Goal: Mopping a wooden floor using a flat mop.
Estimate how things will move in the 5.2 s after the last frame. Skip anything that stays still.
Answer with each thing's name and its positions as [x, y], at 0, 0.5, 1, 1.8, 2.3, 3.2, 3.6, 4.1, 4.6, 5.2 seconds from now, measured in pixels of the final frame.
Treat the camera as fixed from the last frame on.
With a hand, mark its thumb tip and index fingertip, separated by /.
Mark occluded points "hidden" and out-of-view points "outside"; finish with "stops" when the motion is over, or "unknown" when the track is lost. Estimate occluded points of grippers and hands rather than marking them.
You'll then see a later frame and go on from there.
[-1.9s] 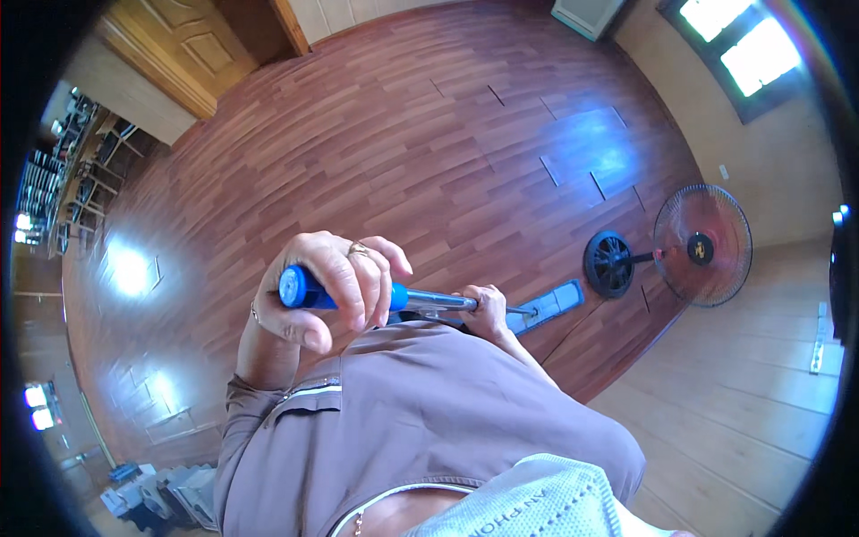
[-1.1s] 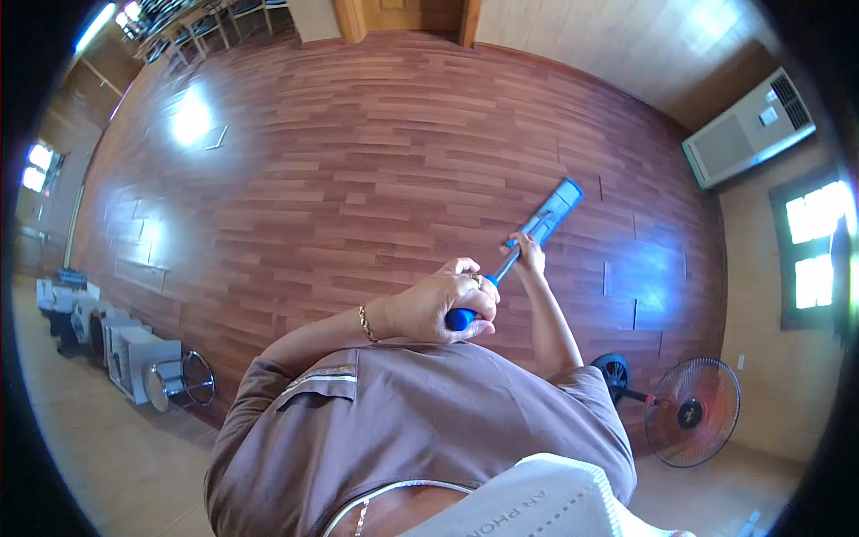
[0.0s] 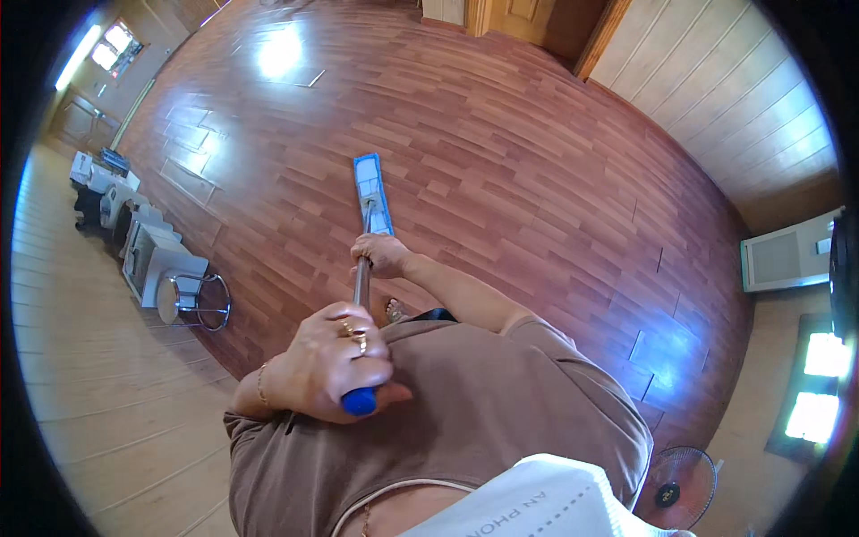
blue flat mop with metal handle: [364, 268] [466, 292] [596, 343] [595, 344] [529, 257] [476, 206] [449, 214] [371, 289] [314, 333] [374, 251]
left hand: [394, 398]/[376, 380] [405, 467]/[404, 434] [563, 418]/[566, 393] [572, 400]/[573, 389] [561, 363]/[561, 349] [491, 207]/[494, 208] [465, 214]/[465, 209] [390, 280]/[384, 281] [326, 328]/[323, 332] [399, 262]/[396, 258]
right hand: [353, 273]/[363, 261] [448, 287]/[455, 282] [572, 325]/[581, 333] [580, 324]/[588, 329] [565, 262]/[561, 235] [472, 265]/[474, 259] [479, 274]/[485, 258] [450, 337]/[439, 307] [352, 322]/[352, 318] [453, 272]/[455, 258]

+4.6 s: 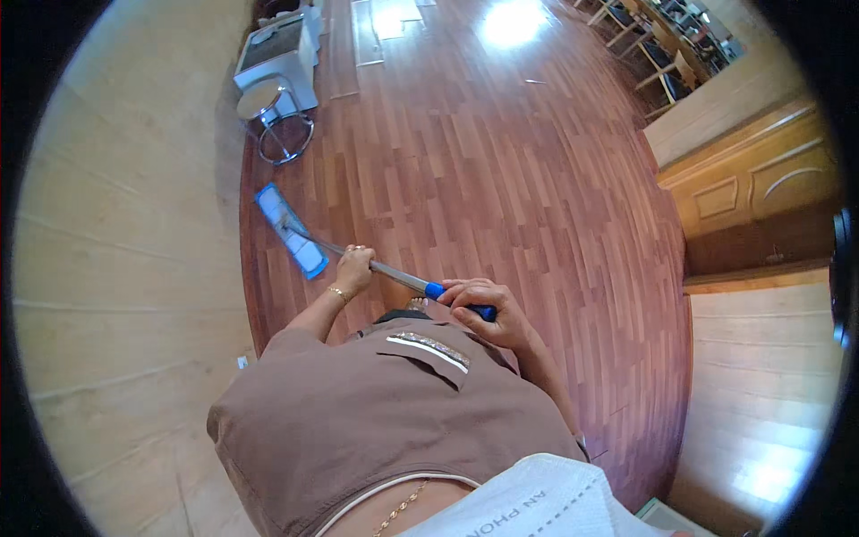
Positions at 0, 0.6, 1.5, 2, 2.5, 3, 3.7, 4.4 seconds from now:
blue flat mop with metal handle: [381, 268] [510, 278] [615, 352] [601, 246] [546, 180] [484, 173] [406, 200] [504, 185]
left hand: [376, 264]/[370, 264] [493, 289]/[494, 284] [592, 367]/[594, 363] [587, 257]/[587, 254] [531, 191]/[531, 190] [468, 184]/[469, 182] [390, 213]/[388, 211] [489, 198]/[484, 195]
right hand: [455, 315]/[457, 312] [599, 383]/[598, 371] [627, 404]/[631, 401] [611, 275]/[615, 275] [580, 222]/[579, 219] [554, 215]/[552, 211] [492, 208]/[487, 209] [591, 228]/[590, 219]

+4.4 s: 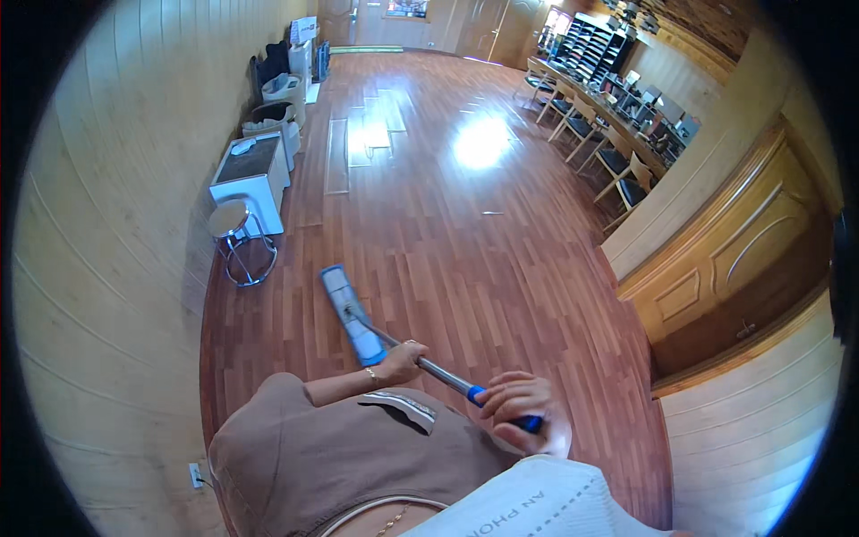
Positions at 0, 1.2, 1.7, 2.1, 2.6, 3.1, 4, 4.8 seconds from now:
blue flat mop with metal handle: [427, 365] [447, 389] [506, 396] [546, 457] outside outside outside outside
left hand: [424, 364]/[419, 362] [437, 436]/[423, 429] [478, 411]/[485, 392] [537, 436]/[541, 421] [480, 532]/[492, 533] outside outside outside
right hand: [493, 432]/[493, 421] [431, 381]/[439, 378] [481, 386]/[482, 386] [516, 448]/[519, 452] outside outside outside outside

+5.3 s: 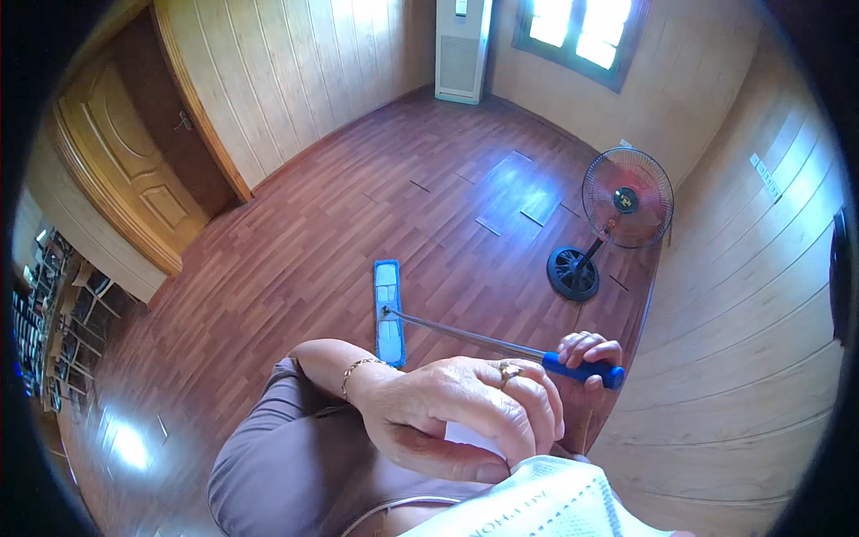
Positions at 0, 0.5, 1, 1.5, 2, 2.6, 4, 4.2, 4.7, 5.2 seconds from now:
blue flat mop with metal handle: [470, 336] [467, 347] [469, 338] [475, 337] [469, 333] [454, 343] [419, 358] [414, 364] [415, 361] [432, 348]
left hand: [496, 464]/[522, 476] [437, 476]/[436, 470] [389, 493]/[425, 494] [425, 476]/[435, 477] [251, 459]/[270, 412] [395, 388]/[410, 412] [372, 428]/[526, 513] [426, 430]/[566, 496] [399, 490]/[492, 519] [354, 519]/[365, 523]
right hand: [591, 393]/[582, 359] [587, 386]/[574, 369] [568, 386]/[559, 366] [551, 396]/[548, 371] [536, 394]/[530, 367] [529, 399]/[527, 370] [535, 414]/[537, 383] [543, 429]/[545, 396] [532, 417]/[536, 384] [523, 409]/[528, 375]

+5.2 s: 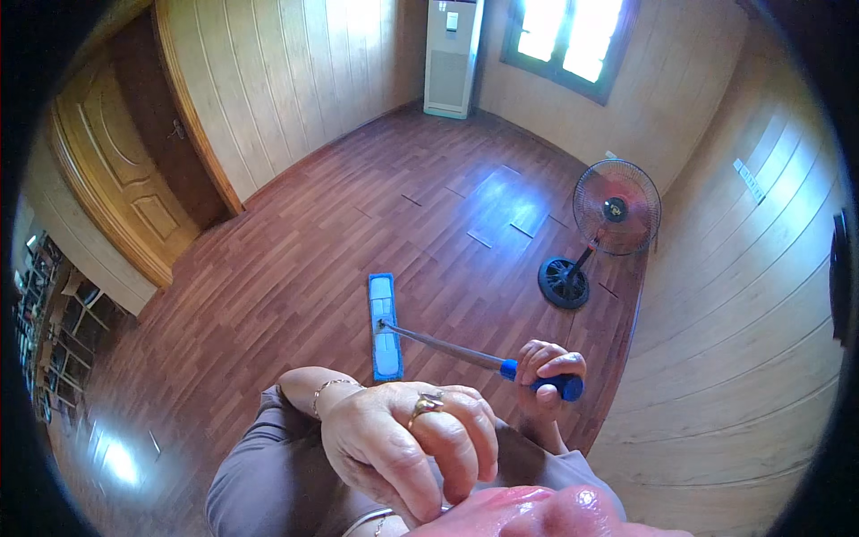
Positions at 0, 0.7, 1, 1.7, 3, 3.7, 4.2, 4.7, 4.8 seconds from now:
blue flat mop with metal handle: [454, 349] [449, 351] [449, 355] [474, 371] [358, 361] [435, 349] [434, 346] [369, 419] [356, 414]
left hand: [416, 515]/[426, 518] [400, 533]/[398, 533] [378, 517]/[388, 522] [374, 530]/[367, 518] outside outside outside outside/[595, 523] outside/[583, 531]
right hand: [545, 401]/[546, 369] [548, 404]/[546, 374] [549, 408]/[546, 377] [557, 410]/[555, 378] [580, 419]/[574, 385] [555, 413]/[554, 379] [556, 408]/[555, 375] [553, 514]/[612, 506] [542, 516]/[587, 530]

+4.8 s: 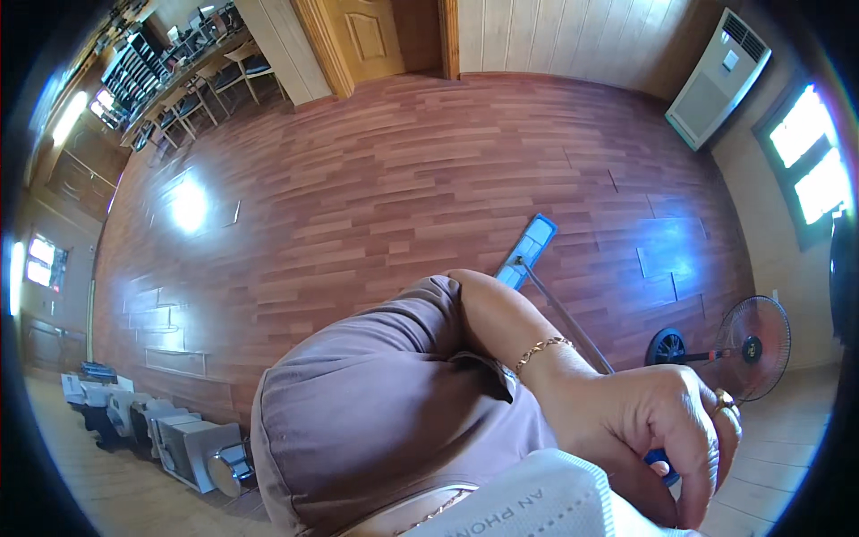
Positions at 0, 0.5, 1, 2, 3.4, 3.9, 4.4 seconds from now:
blue flat mop with metal handle: [570, 322] [574, 319] [616, 391] [488, 350] [672, 409] [685, 445] [609, 420]
left hand: outside [702, 526]/[710, 522] [610, 422]/[646, 406] [486, 332]/[471, 334] [653, 403]/[654, 397] [665, 446]/[670, 441] [598, 401]/[590, 399]
right hand: [629, 518]/outside [648, 503]/[662, 487] [674, 518]/[669, 485] [571, 449]/[571, 436] [705, 509]/[699, 496] outside [723, 516]/[714, 495]

